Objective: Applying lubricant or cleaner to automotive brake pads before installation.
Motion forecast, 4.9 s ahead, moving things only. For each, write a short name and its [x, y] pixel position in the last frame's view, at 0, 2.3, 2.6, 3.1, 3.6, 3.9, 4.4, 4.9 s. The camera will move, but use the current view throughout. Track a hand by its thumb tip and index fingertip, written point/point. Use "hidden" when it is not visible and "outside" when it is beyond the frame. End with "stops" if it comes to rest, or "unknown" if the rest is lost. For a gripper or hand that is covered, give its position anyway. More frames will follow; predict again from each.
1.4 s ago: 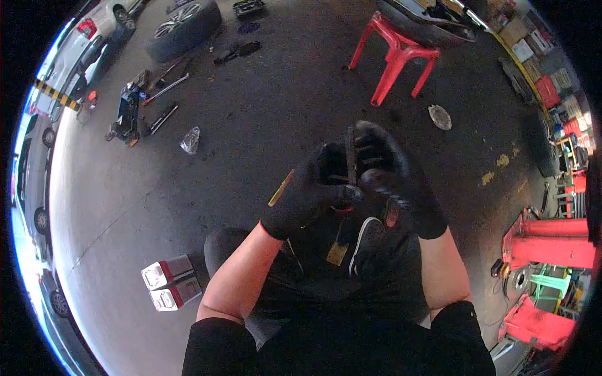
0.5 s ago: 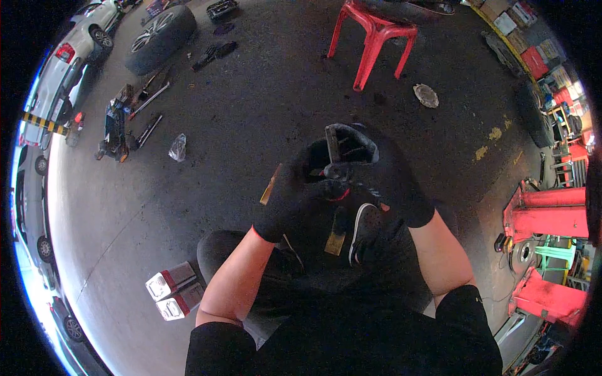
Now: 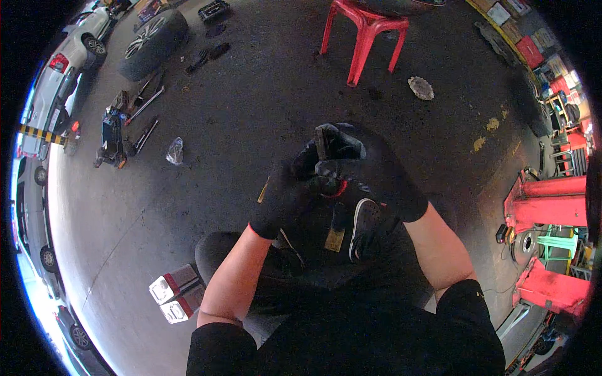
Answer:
worn dark brake pad: [323, 149] [332, 149] [315, 140] [311, 147] [312, 147] [309, 150] [310, 150] [304, 155]
thin metal brake shim: hidden [389, 158] [386, 182] [368, 174] [368, 158] [368, 158] [361, 159] [375, 153]
left hand: [329, 178]/[330, 153] [317, 146]/[332, 142] [307, 137]/[314, 134] [305, 144]/[311, 140] [304, 145]/[310, 144] [304, 146]/[307, 150] [307, 147]/[308, 150] [304, 152]/[298, 149]
right hand: [321, 170]/[321, 140] [386, 153]/[384, 156] [390, 176]/[390, 173] [367, 168]/[369, 168] [358, 178]/[360, 177] [359, 178]/[360, 173] [365, 158]/[365, 155] [371, 156]/[370, 152]

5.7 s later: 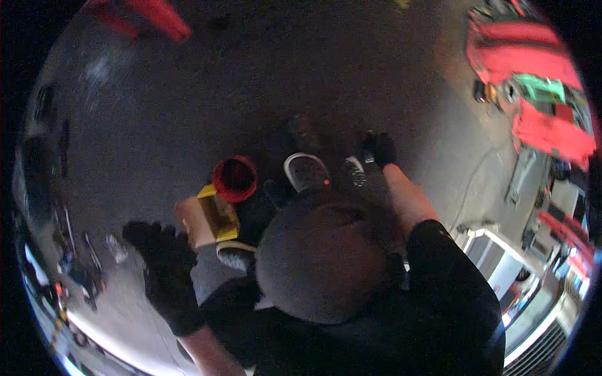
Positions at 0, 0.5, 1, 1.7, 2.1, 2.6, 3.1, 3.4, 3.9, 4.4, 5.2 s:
worn dark brake pad: [160, 244] [161, 241] [129, 295] [114, 348] [109, 351] [120, 361] outside [134, 375] outside [102, 283] [156, 354]
worn dark brake pad: [275, 193] [275, 193] [275, 193] hidden hidden [191, 200] [133, 343] [135, 336] [103, 342] [109, 265] [162, 348]
thin metal brake shim: [371, 150] [382, 141] hidden hidden hidden hidden hidden hidden hidden hidden hidden
yellow cardboard box: [209, 217] [209, 217] [209, 217] [209, 217] [209, 217] [209, 217] [209, 217] [209, 217] [209, 217] [234, 191] [82, 224]
left hand: [161, 244]/[139, 221] [161, 246]/[164, 221] [123, 284]/[126, 246] [124, 309]/[115, 277] [131, 338]/[119, 295] [117, 310]/[119, 296] [144, 338]/[124, 295] [153, 335]/[128, 293] [113, 336]/[105, 317] [121, 277]/[123, 269] [161, 356]/[159, 350]
right hand: [374, 140]/[381, 133] [359, 144]/[362, 132] [358, 118]/[353, 105] [292, 189]/[291, 169] [280, 189]/[273, 172] [205, 204]/[193, 188] [135, 321]/[103, 277] [142, 316]/[113, 280] [206, 217]/[204, 212] [235, 216]/[235, 204] [110, 201]/[119, 187]

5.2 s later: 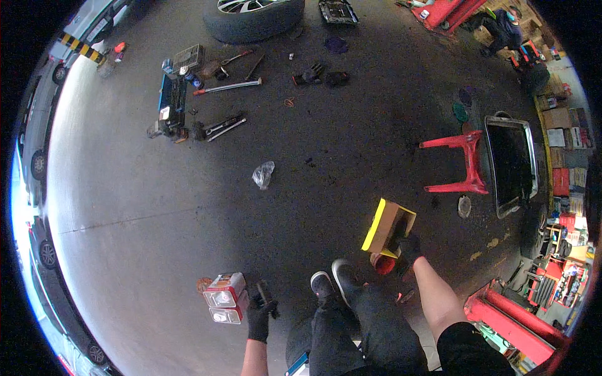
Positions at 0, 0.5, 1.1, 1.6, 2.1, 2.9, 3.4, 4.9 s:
worn dark brake pad: [264, 297] [253, 190] [277, 93] [294, 93] [287, 95] [284, 86] [283, 81] [283, 81]
worn dark brake pad: [268, 296] [257, 188] [280, 92] [296, 91] [288, 94] [286, 86] [284, 80] [284, 80]
yellow cardboard box: [388, 228] [348, 152] [306, 56] [289, 58] [282, 52] stops
blue-backed brake pad: [295, 33] [295, 33] [295, 33] [295, 33] [294, 30] [304, 46] [275, 16] [277, 9]
new black brake pad: [399, 232] [360, 158] [320, 58] [301, 55] [290, 47] stops
left hand: [276, 304]/[272, 297] [264, 194]/[259, 193] [267, 102]/[261, 105] [287, 95]/[279, 94] [287, 93]/[280, 94] [283, 38]/[276, 37] [266, 20]/[277, 21] [260, 23]/[271, 21]
right hand: [395, 238]/[396, 236] [360, 164]/[368, 171] [307, 78]/[313, 77] [293, 70]/[298, 71] [288, 40]/[292, 44] [300, 48]/[301, 48] [273, 17]/[272, 15] [281, 5]/[272, 4]

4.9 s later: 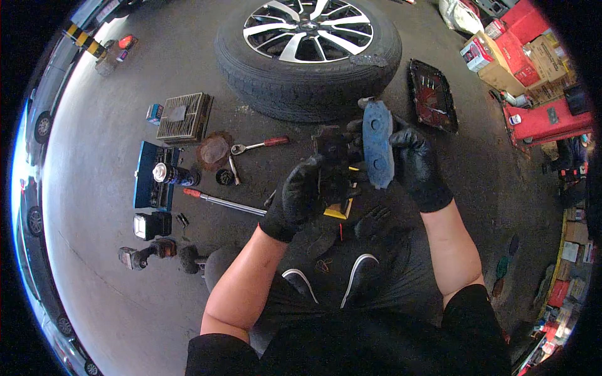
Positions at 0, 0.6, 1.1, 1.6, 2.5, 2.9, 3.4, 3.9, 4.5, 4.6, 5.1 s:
blue-backed brake pad: [377, 144] [380, 140] [428, 111] [436, 115] [453, 114] [381, 128] [374, 157] [377, 167] [357, 160] [371, 173] [380, 183]
dark slotted brake shim: [333, 164] [338, 184] [340, 175] [346, 73] [340, 70] stops
small metal wear clip: hidden hidden hidden hidden hidden [340, 111] [344, 135] [341, 136] [385, 105] [390, 104] [391, 91]
left hand: [316, 160]/[344, 152] [342, 192]/[343, 182] [333, 168]/[340, 158] [337, 78]/[331, 72] [381, 150]/[371, 115] [340, 160]/[330, 132] [340, 167]/[332, 141] [335, 158]/[334, 142] [295, 152]/[298, 149] [331, 177]/[327, 170] [343, 194]/[332, 176]
right hand: [391, 138]/[364, 107] [389, 130]/[371, 108] [438, 103]/[426, 86] [432, 106]/[423, 93] [385, 113]/[397, 95] [366, 134]/[362, 120] [360, 149]/[350, 134] [354, 151]/[346, 136] [391, 118]/[378, 110] [394, 115]/[383, 104] [392, 109]/[390, 112]

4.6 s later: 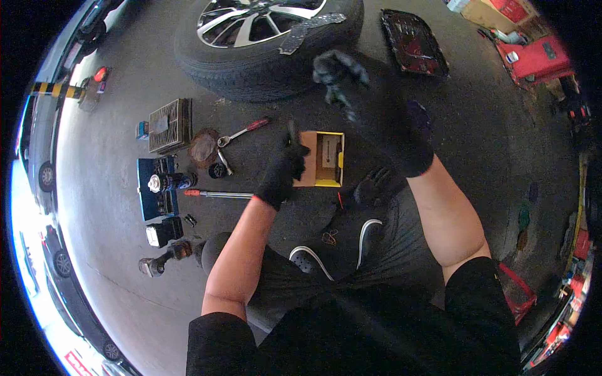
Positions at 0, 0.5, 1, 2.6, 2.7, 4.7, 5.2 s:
blue-backed brake pad: [293, 143] [361, 140] hidden [372, 139] [372, 139] hidden hidden
small metal wear clip: [317, 58] [313, 45] hidden hidden hidden hidden hidden
new black brake pad: [340, 162] hidden hidden [374, 183] [365, 181] [405, 163] [405, 163]
left hand: [305, 150]/[302, 143] [332, 163]/[317, 146] [322, 162]/[325, 142] [351, 178]/[345, 171] [351, 181]/[346, 174] [331, 151]/[327, 143] unknown
right hand: [322, 69]/[314, 61] [319, 63]/[323, 67] [344, 62]/[338, 52] [339, 62]/[331, 39] [329, 63]/[322, 39] [363, 87]/[340, 50] [332, 77]/[319, 57]

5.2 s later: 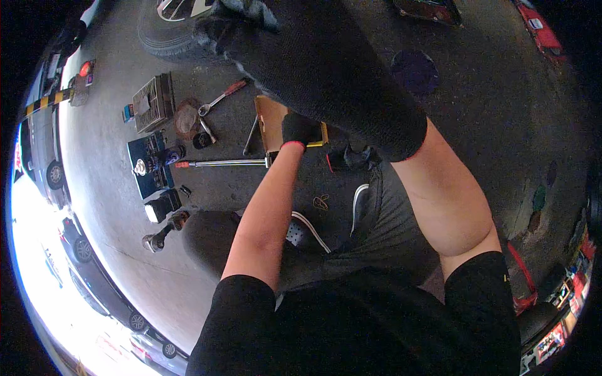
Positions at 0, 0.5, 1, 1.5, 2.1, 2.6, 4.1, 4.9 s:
new black brake pad: [356, 156] [354, 150] [353, 144] [358, 143] [298, 144] [247, 156] [120, 199] [290, 115]
right hand: [237, 42]/[216, 20] [228, 30]/[228, 27] [227, 23]/[229, 20] [221, 9]/outside [214, 3]/outside [235, 42]/[238, 40] [220, 44]/[222, 44] [231, 37]/[229, 20]

